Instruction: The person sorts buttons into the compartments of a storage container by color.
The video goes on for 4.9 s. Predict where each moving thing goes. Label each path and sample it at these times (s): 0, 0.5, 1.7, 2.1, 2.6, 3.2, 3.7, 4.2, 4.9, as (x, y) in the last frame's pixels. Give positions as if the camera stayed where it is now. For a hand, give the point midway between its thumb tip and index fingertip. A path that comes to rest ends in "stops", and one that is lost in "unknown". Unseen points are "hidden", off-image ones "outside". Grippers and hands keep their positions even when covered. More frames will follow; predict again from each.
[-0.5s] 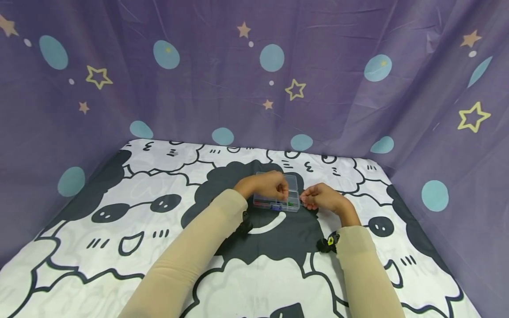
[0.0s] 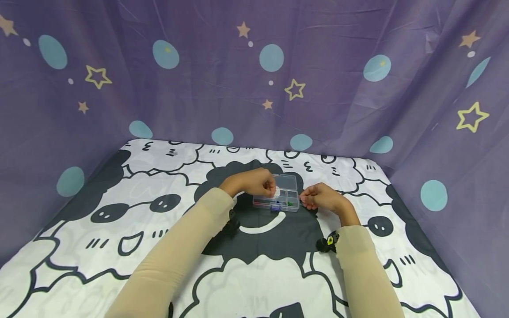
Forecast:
small green button: hidden hidden hidden (224, 207) (223, 208) (225, 204) (232, 199) (245, 196) (263, 195)
left hand: (266, 197) (249, 197) (219, 206) (217, 208) (216, 208) (217, 203) (225, 199) (237, 196) (255, 195)

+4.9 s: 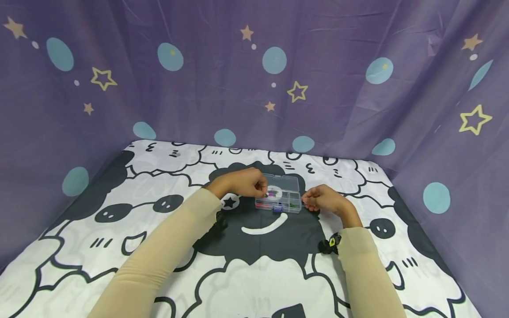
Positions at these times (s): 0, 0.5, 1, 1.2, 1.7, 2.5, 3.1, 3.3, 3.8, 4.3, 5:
small green button: (265, 196) (276, 197) (284, 200) (287, 200) (291, 202) hidden hidden hidden hidden hidden hidden
left hand: (258, 196) (268, 198) (276, 200) (279, 201) (284, 202) (280, 201) (260, 196) (251, 196) (228, 197) (213, 201) (207, 202)

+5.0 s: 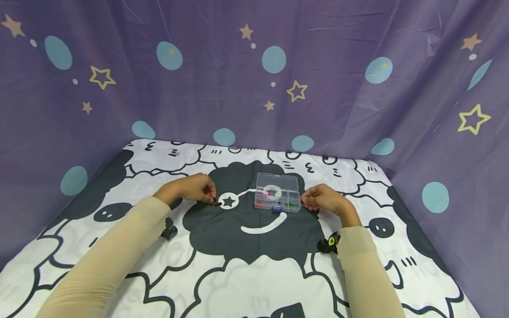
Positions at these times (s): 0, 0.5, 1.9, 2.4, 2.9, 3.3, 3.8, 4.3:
small black button: (215, 202) (215, 202) (221, 193) (229, 190) (240, 189) (249, 190) (258, 190) (265, 191)
left hand: (206, 201) (207, 201) (213, 194) (221, 190) (232, 189) (241, 190) (249, 191) (258, 192)

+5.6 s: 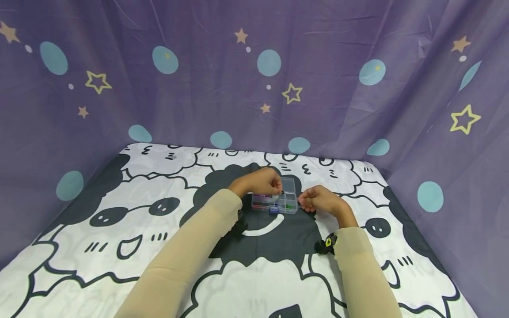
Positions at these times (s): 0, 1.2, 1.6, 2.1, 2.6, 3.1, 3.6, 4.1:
left hand: (274, 193) (281, 195) (279, 196) (267, 193) (257, 191) (246, 191) (229, 195) (217, 200)

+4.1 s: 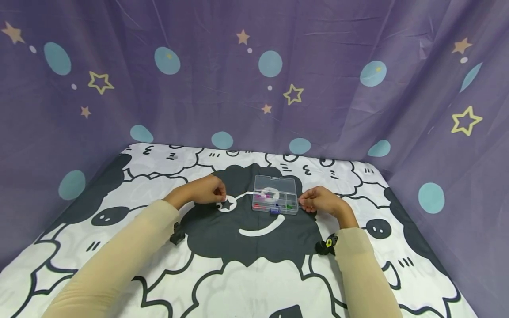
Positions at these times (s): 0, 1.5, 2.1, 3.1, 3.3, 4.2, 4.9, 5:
small black button: hidden (213, 207) (210, 209) (212, 203) (214, 202) (226, 189) (244, 184) (246, 184)
left hand: (218, 200) (204, 208) (201, 209) (203, 203) (205, 201) (217, 190) (235, 186) (237, 185)

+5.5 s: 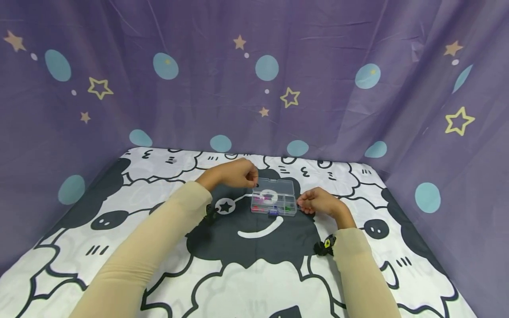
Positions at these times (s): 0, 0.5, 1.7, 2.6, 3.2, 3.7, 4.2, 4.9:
small black button: (257, 185) (272, 187) (288, 196) hidden hidden hidden hidden hidden
left hand: (249, 187) (264, 188) (279, 196) (270, 194) (248, 193) (230, 198) (216, 203) (207, 211)

